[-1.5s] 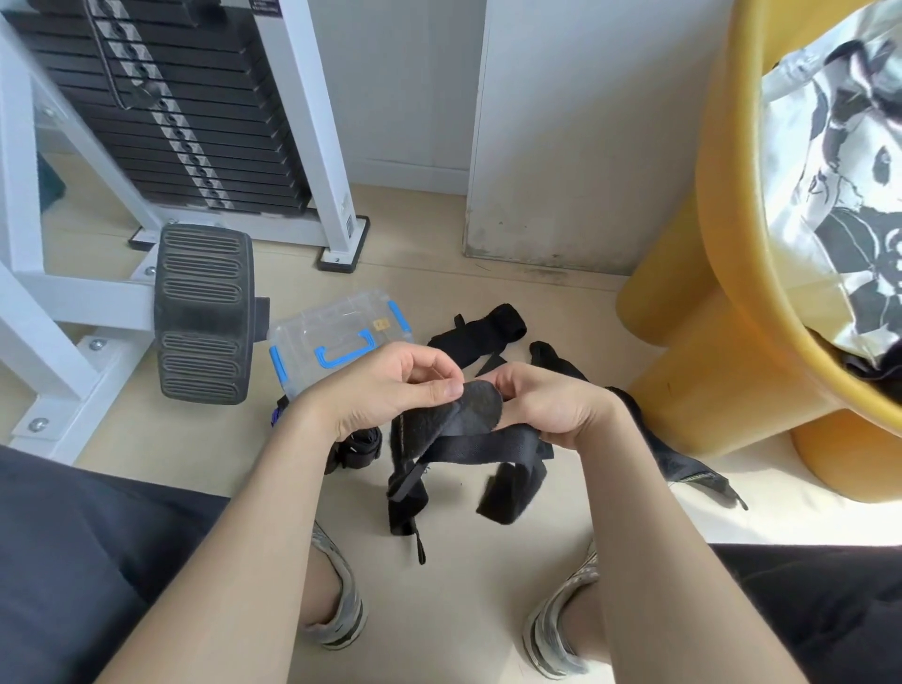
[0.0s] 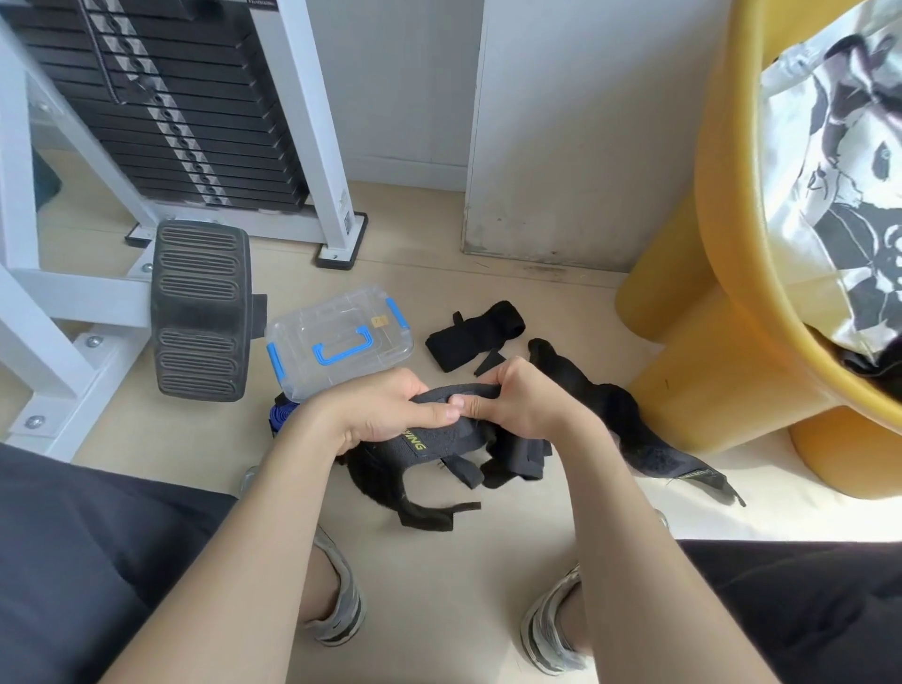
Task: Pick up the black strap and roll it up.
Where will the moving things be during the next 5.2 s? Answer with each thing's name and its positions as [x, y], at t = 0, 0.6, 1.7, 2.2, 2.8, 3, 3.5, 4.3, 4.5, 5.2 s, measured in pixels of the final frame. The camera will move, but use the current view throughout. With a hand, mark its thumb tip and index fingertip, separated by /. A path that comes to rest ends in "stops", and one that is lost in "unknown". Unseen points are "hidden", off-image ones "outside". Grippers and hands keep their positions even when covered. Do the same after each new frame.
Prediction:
black wrist strap with yellow XUEYING logo: [437, 434] [458, 407] [447, 344] [434, 388] [455, 411] [449, 406] [438, 399] [437, 380] stops
left hand: [459, 408]/[437, 429] [446, 337]/[477, 347] [422, 403]/[428, 411] [420, 429]/[424, 441] [374, 302]/[400, 316] [427, 321]/[431, 305] [448, 332]/[440, 305] [421, 300]/[438, 282] [426, 296]/[437, 286] [432, 319]/[438, 295]
right hand: [447, 395]/[475, 414] [484, 361]/[468, 407] [489, 298]/[494, 249] [473, 325]/[473, 303] [453, 324]/[442, 308] [443, 345]/[448, 303] [462, 311]/[454, 298] [465, 297]/[452, 282] [460, 308]/[449, 291] [457, 319]/[458, 295]

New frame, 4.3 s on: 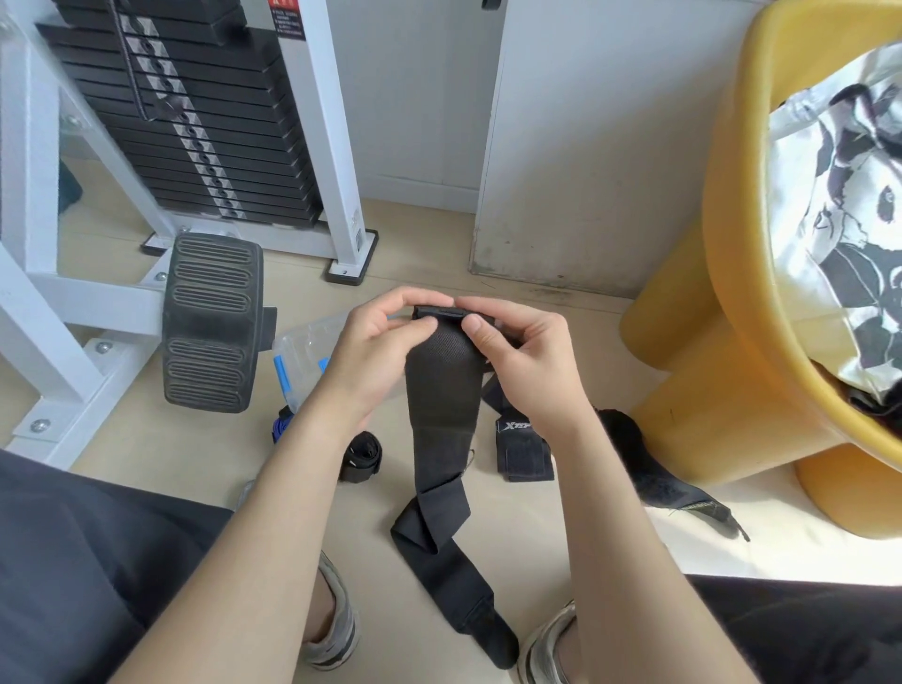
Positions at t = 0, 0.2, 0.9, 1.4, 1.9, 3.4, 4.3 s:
left hand: [431, 322]/[449, 306] [437, 318]/[448, 309] [441, 342]/[448, 318] [439, 349]/[445, 328] [440, 339]/[450, 327] [440, 305]/[459, 315] [451, 357]/[446, 340]
right hand: [475, 321]/[463, 306] [469, 332]/[460, 315] [466, 342]/[468, 319] [470, 345]/[472, 325] [469, 346]/[469, 329] [466, 334]/[460, 331] [465, 345]/[470, 340]

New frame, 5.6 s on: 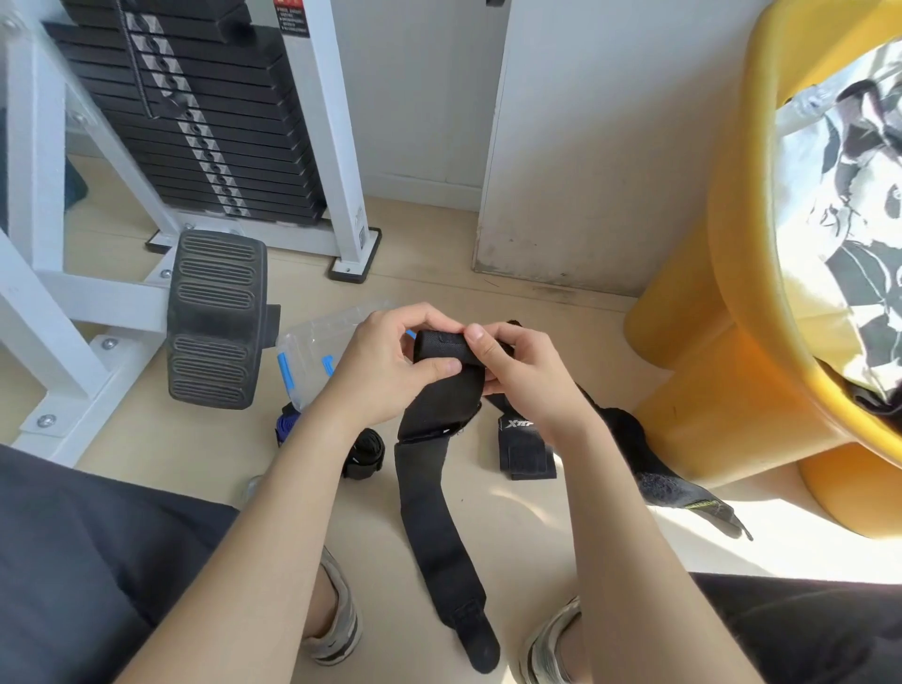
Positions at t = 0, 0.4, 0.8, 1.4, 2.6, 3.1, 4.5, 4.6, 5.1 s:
black wrist strap with yellow XUEYING logo: [443, 395] [456, 396] [448, 382] [438, 361] [453, 361] [447, 342] [460, 244] [459, 251] [450, 237]
left hand: [453, 365]/[460, 333] [465, 345]/[474, 331] [461, 355]/[464, 329] [442, 318]/[445, 294] [453, 332]/[451, 290] [449, 326]/[454, 277] [457, 229]/[469, 234] [451, 233]/[465, 243] [445, 151]/[452, 192]
right hand: [473, 329]/[461, 342] [465, 352]/[492, 351] [475, 343]/[471, 344] [446, 413]/[437, 371] [478, 331]/[471, 328] [517, 286]/[511, 246] [482, 204]/[482, 180] [475, 207]/[473, 176] [469, 177]/[439, 163]

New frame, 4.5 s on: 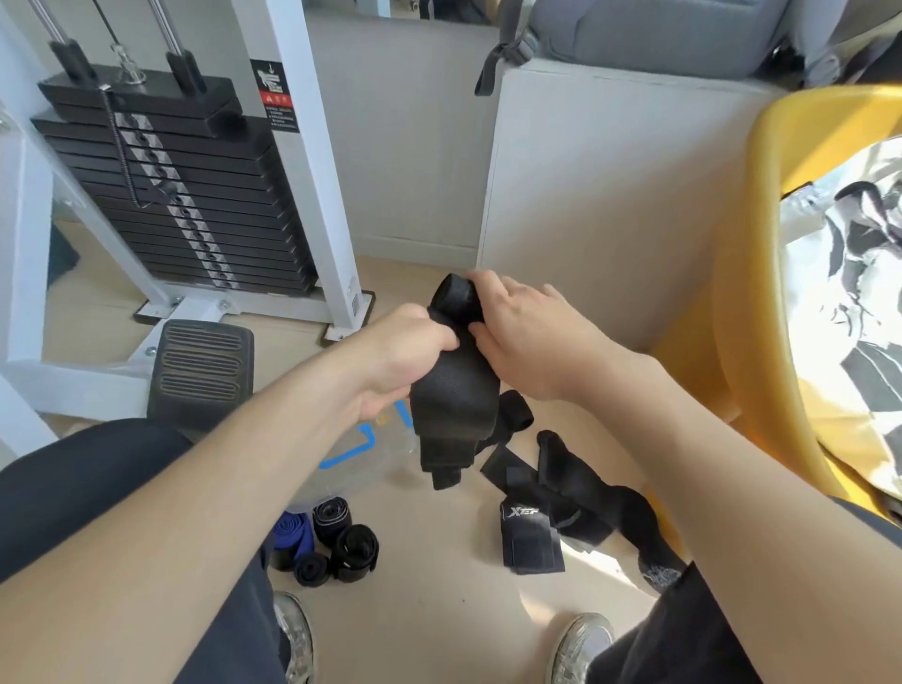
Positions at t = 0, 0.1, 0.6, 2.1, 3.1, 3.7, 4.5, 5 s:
black wrist strap with yellow XUEYING logo: [454, 360] [452, 367] [442, 355] [433, 367] [437, 355] [432, 345] [456, 353] [449, 354]
left hand: [450, 345]/[463, 346] [444, 351]/[459, 355] [435, 271]/[444, 300] [441, 344]/[449, 307] [417, 271]/[439, 300] [414, 290]/[402, 290] [442, 345]/[444, 305] [449, 323]/[458, 321]
right hand: [476, 321]/[475, 291] [468, 324]/[465, 288] [461, 299]/[429, 281] [437, 355]/[444, 322] [441, 319]/[443, 301] [433, 327]/[428, 337] [470, 347]/[456, 341] [458, 348]/[456, 323]

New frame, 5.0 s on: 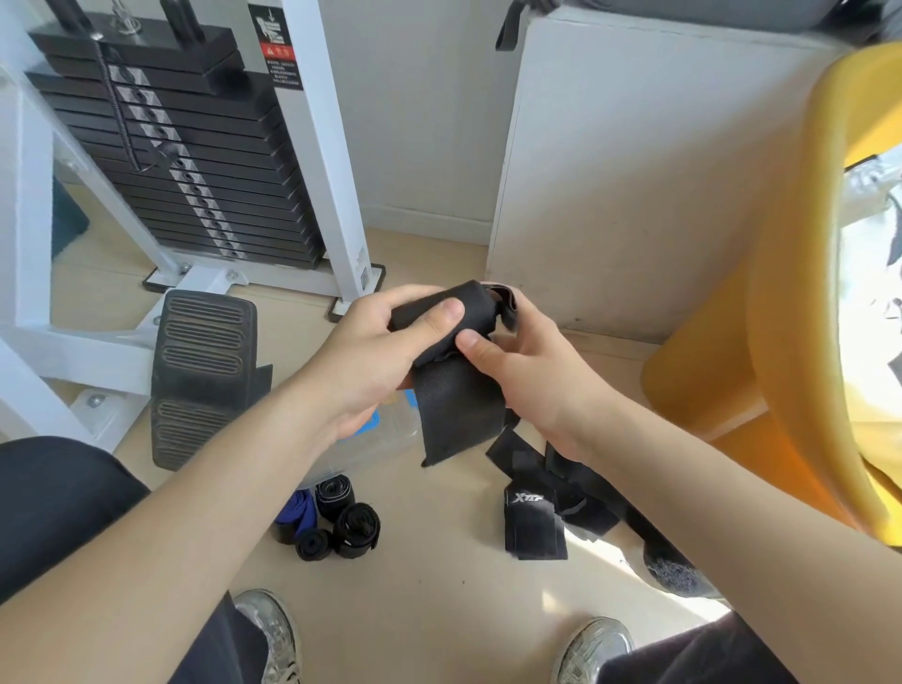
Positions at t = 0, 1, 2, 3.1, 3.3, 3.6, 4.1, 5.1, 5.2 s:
black wrist strap with yellow XUEYING logo: [454, 338] [448, 375] [462, 368] [474, 355] [478, 319] [486, 316] [470, 327] [469, 332] [469, 336]
left hand: [455, 305]/[465, 302] [467, 449]/[478, 328] [464, 417]/[478, 283] [421, 334]/[479, 308] [421, 373]/[495, 316] [471, 347]/[482, 354] [473, 349]/[448, 284] [456, 334]/[459, 314] [460, 347]/[461, 309]
right hand: [464, 333]/[462, 304] [487, 356]/[486, 369] [442, 325]/[450, 349] [526, 368]/[473, 328] [498, 316]/[487, 316] [496, 287]/[529, 323] [488, 297]/[479, 317] [476, 313]/[463, 317] [473, 314]/[468, 326]

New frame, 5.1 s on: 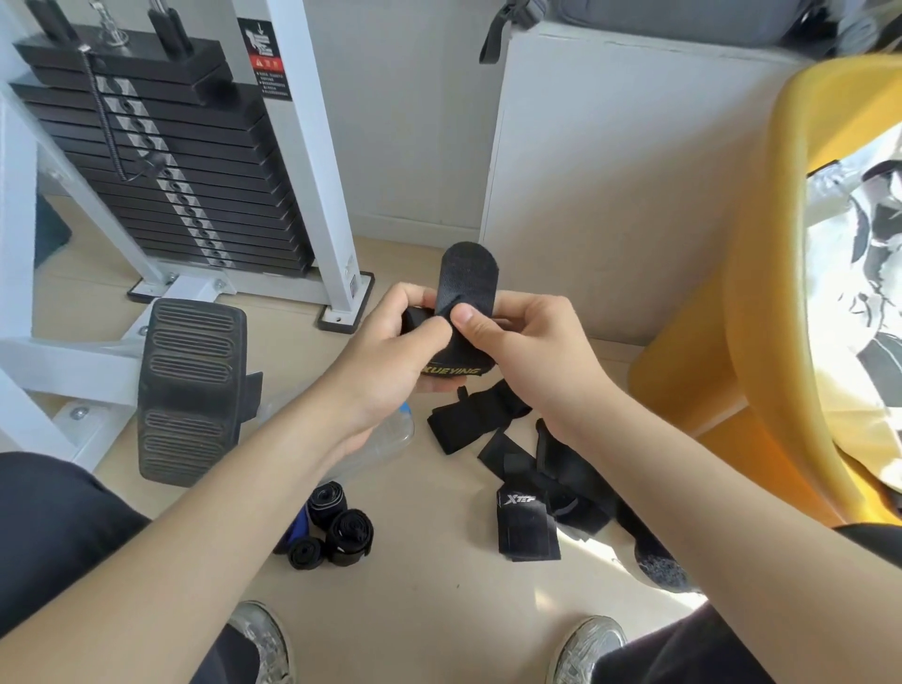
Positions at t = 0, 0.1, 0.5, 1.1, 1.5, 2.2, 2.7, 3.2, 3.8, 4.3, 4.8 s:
black wrist strap with yellow XUEYING logo: [459, 331] [460, 335] [453, 355] [449, 395] [424, 451] [400, 517] [366, 501] stops
black wrist strap with white XTEP logo: [527, 513] [527, 513] [527, 513] [527, 513] [527, 513] [527, 513] [527, 513] [514, 507] [499, 512] [467, 541] [458, 544]
left hand: [448, 333]/[450, 314] [452, 346]/[451, 309] [444, 393]/[453, 312] [464, 450]/[452, 346] [461, 505]/[429, 424] [312, 610]/[323, 573] [308, 597]/[311, 589] [351, 554]/[352, 558] [417, 565]/[417, 566] [404, 562]/[412, 546] [391, 574]/[388, 567]
right hand: [466, 312]/[454, 317] [464, 314]/[459, 326] [445, 324]/[450, 325] [406, 397]/[460, 398] [438, 413]/[458, 450] [400, 536]/[393, 487] [369, 514]/[379, 484] [515, 514]/[542, 484] [474, 576]/[480, 540] [462, 575]/[452, 543] [447, 559]/[437, 564]

